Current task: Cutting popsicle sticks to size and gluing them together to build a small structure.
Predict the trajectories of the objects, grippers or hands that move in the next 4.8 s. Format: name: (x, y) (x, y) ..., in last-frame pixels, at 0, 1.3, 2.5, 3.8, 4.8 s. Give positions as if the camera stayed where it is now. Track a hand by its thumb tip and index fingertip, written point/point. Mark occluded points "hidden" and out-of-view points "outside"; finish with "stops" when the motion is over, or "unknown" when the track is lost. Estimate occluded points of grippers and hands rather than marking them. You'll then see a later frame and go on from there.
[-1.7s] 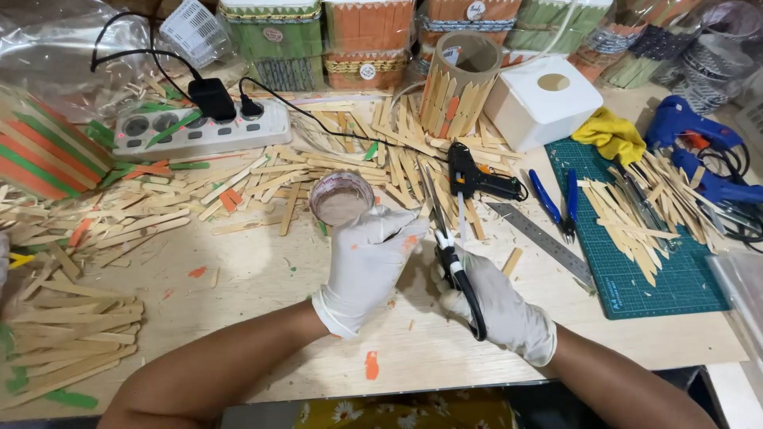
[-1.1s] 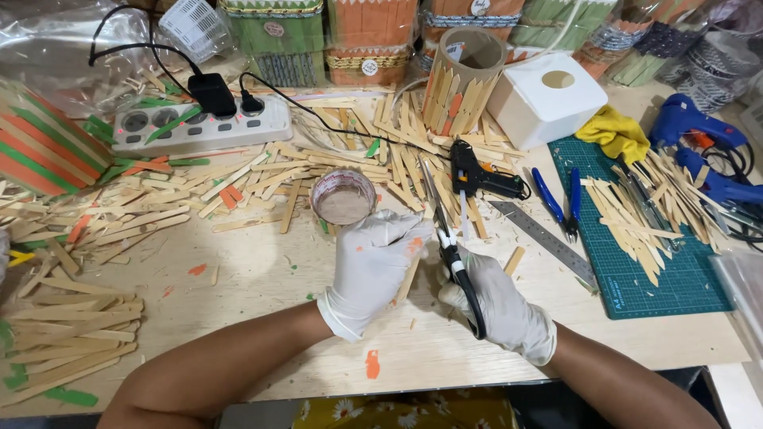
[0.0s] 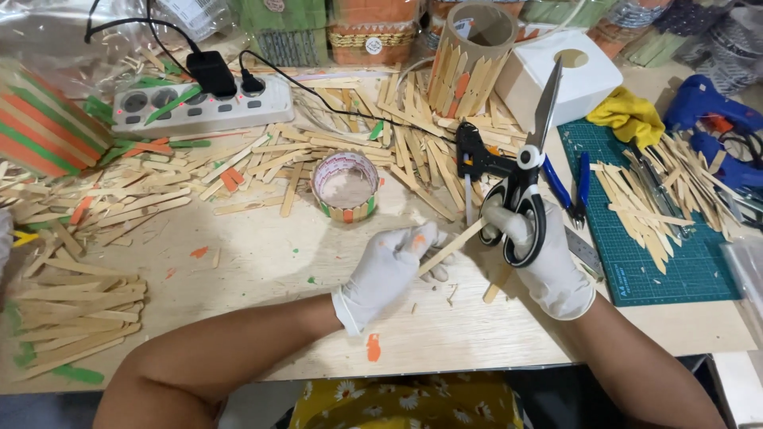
black and white scissors: (528, 164) (466, 234) (460, 237) (458, 238) (454, 236)
trimmed popsicle stick: (453, 247) (431, 227) (431, 239) (421, 199) (422, 250)
left hand: (435, 232)/(450, 244) (440, 219)/(428, 232) (439, 217)/(413, 241) (425, 196)/(430, 200) (439, 221)/(437, 209)
right hand: (481, 204)/(486, 215) (448, 274)/(463, 257) (443, 275)/(460, 265) (438, 276)/(452, 264) (434, 272)/(451, 271)

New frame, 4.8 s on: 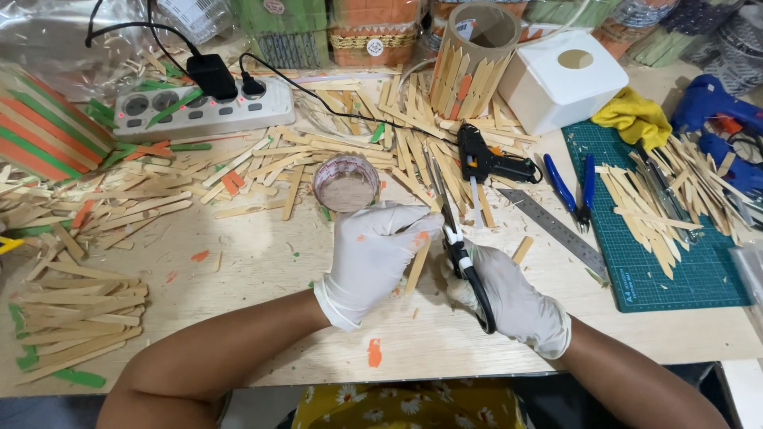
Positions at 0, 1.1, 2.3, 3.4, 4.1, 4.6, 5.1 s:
black and white scissors: (454, 241) (495, 213) (514, 268) (482, 259) (483, 260) (487, 268) (489, 266)
trimmed popsicle stick: (421, 256) (425, 225) (453, 195) (463, 218) (457, 223) (455, 241) (451, 248)
left hand: (439, 226)/(436, 215) (436, 220)/(410, 205) (427, 234)/(436, 211) (440, 246)/(442, 230) (442, 255)/(442, 248) (442, 260)/(438, 252) (438, 271)/(438, 264)
right hand: (434, 277)/(452, 277) (440, 257)/(458, 246) (535, 322)/(540, 340) (478, 304)/(501, 310) (474, 302)/(506, 312) (484, 312)/(516, 325) (504, 318)/(516, 309)

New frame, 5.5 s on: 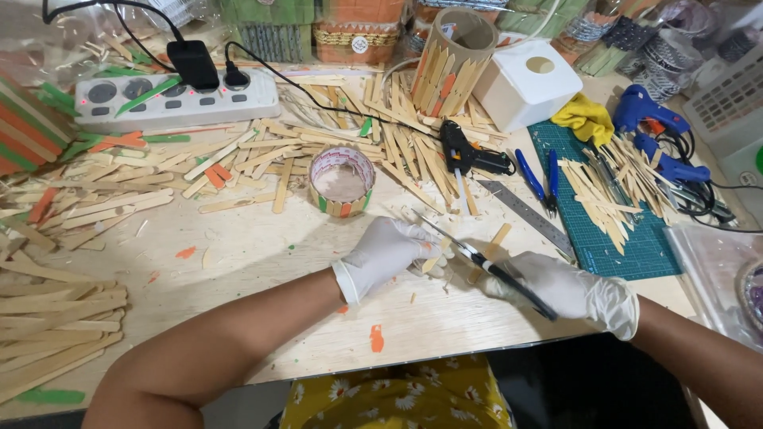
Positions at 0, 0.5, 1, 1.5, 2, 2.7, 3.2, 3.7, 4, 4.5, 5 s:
black and white scissors: (477, 257) (501, 247) (475, 272) (472, 269) (492, 258) (487, 290) (479, 292) (471, 293) (471, 292) (471, 286) (471, 284)
trimmed popsicle stick: (434, 259) (437, 221) (451, 238) (450, 234) (444, 231) (427, 226) (442, 234) (458, 245) stops
left hand: (435, 249)/(433, 243) (449, 225)/(449, 216) (447, 251)/(452, 240) (446, 246)/(450, 240) (445, 237)/(446, 244) (415, 209)/(440, 233) (432, 243)/(444, 236) (449, 262)/(456, 253) (451, 266)/(458, 251) (451, 263)/(458, 247) (456, 264)/(454, 246)
right hand: (484, 303)/(499, 305) (499, 285)/(515, 293) (483, 315)/(477, 319) (472, 307)/(484, 310) (490, 297)/(486, 305) (485, 332)/(462, 330) (468, 329)/(449, 333) (462, 327)/(449, 322) (462, 329)/(451, 321) (466, 324)/(450, 315) (458, 320)/(450, 313)

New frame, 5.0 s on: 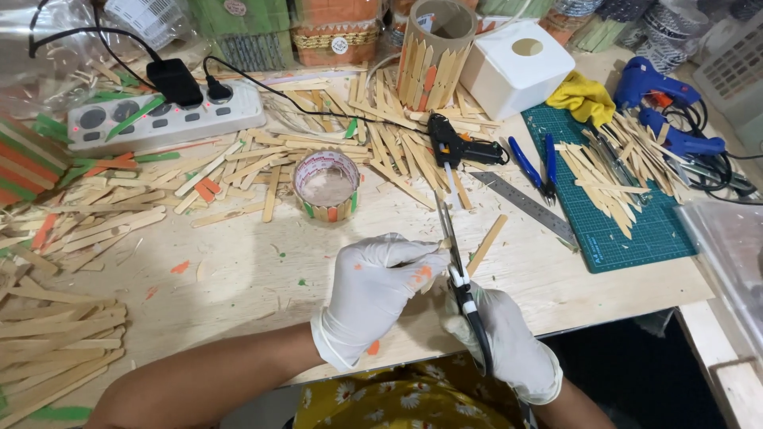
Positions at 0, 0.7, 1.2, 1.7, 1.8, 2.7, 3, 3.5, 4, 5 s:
black and white scissors: (461, 284) (542, 199) (532, 206) (533, 212) (541, 212) (529, 122) (546, 126) (557, 152) (523, 150) (474, 188)
trimmed popsicle stick: (442, 245) hidden hidden hidden hidden (418, 71) (491, 159) (477, 190) (469, 175) (452, 149)
long popsicle stick: (402, 184) (402, 184) (402, 184) (411, 203) (415, 192) (424, 103) (421, 112) (416, 125) stops
left hand: (442, 264)/(439, 246) (392, 241)/(380, 228) (388, 183)/(389, 190) (380, 182)/(377, 196) (384, 185)/(385, 200) (392, 47)/(388, 65) (464, 132)/(469, 117) (475, 172)/(478, 142) (459, 194)/(464, 180) (453, 162)/(449, 142)
right hand: (448, 322)/(444, 314) (527, 216)/(545, 225) (525, 228)/(542, 236) (520, 236)/(543, 240) (518, 238)/(545, 238) (490, 149)/(502, 152) (489, 157)/(495, 171) (483, 187)/(503, 180) (468, 180)/(486, 181) (453, 219)/(459, 218)

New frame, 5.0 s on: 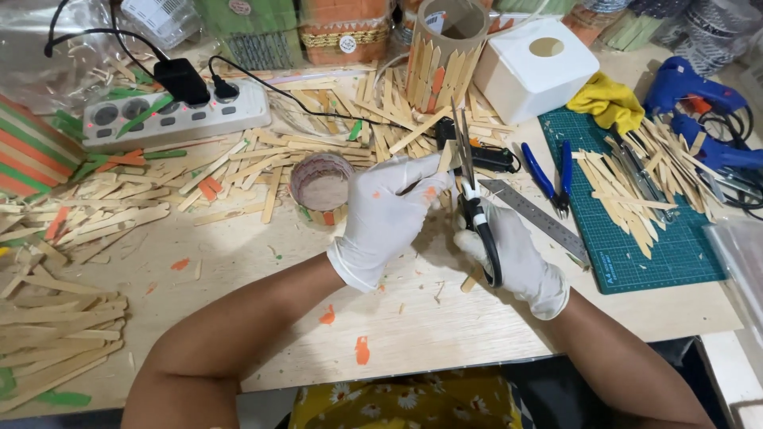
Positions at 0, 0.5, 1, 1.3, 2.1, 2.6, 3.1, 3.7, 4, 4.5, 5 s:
black and white scissors: (472, 199) (470, 198) (471, 197) (472, 199) (468, 193) (504, 164) (504, 168) (466, 201) stops
trimmed popsicle stick: (445, 161) (448, 167) (447, 166) (449, 171) (452, 177) (459, 200) (458, 207) (448, 170) (446, 167) (447, 171) (447, 174)
left hand: (445, 174)/(441, 154) (451, 174)/(448, 155) (446, 179)/(447, 158) (450, 184)/(448, 162) (444, 196)/(448, 172) (449, 222)/(440, 220) (460, 213)/(457, 195) (456, 187)/(449, 171) (449, 181)/(440, 166) stops
right hand: (448, 231)/(456, 230) (448, 236)/(462, 243) (449, 234)/(469, 245) (453, 238)/(471, 247) (447, 230)/(472, 242) (459, 202)/(465, 208) (456, 201)/(461, 208) (441, 240)/(453, 244) (444, 238)/(454, 241) (440, 240)/(458, 244) (438, 238)/(463, 245)

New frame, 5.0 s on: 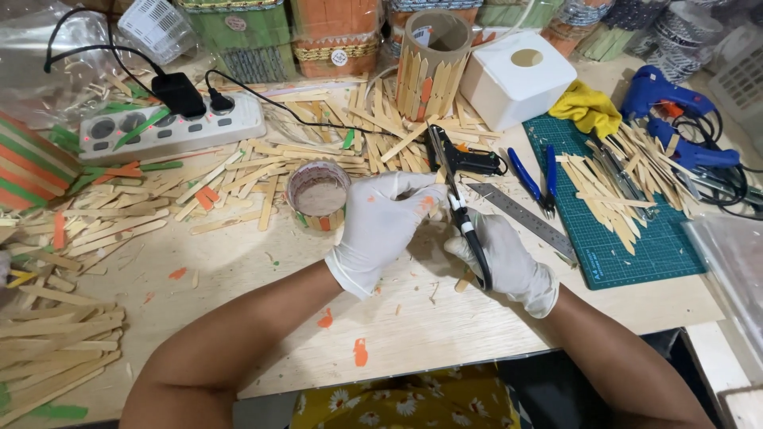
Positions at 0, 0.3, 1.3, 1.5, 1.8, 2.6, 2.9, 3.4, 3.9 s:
black and white scissors: (457, 207) (464, 194) (517, 222) (510, 222) stops
trimmed popsicle stick: (439, 179) (438, 179) (333, 202) (340, 215) (391, 231) (390, 209) (387, 208) (380, 198) (377, 199)
black hot glue gun: (461, 156) (461, 156) (461, 156) (461, 156) (461, 156) (461, 156) (444, 151) (477, 131) (520, 88)
left hand: (443, 190)/(437, 175) (442, 189)/(438, 175) (332, 205)/(331, 185) (344, 215)/(344, 207) (387, 247)/(387, 245) (383, 231)/(384, 234) (378, 230)/(378, 237) (365, 221)/(371, 223) (359, 222)/(366, 226)
right hand: (432, 242)/(456, 248) (442, 227)/(467, 231) (550, 244)/(549, 202) (520, 203)/(528, 192) (392, 232)/(384, 217) (451, 181)/(455, 143) (452, 176)/(454, 136) (492, 154)/(472, 131) (536, 102)/(504, 105)

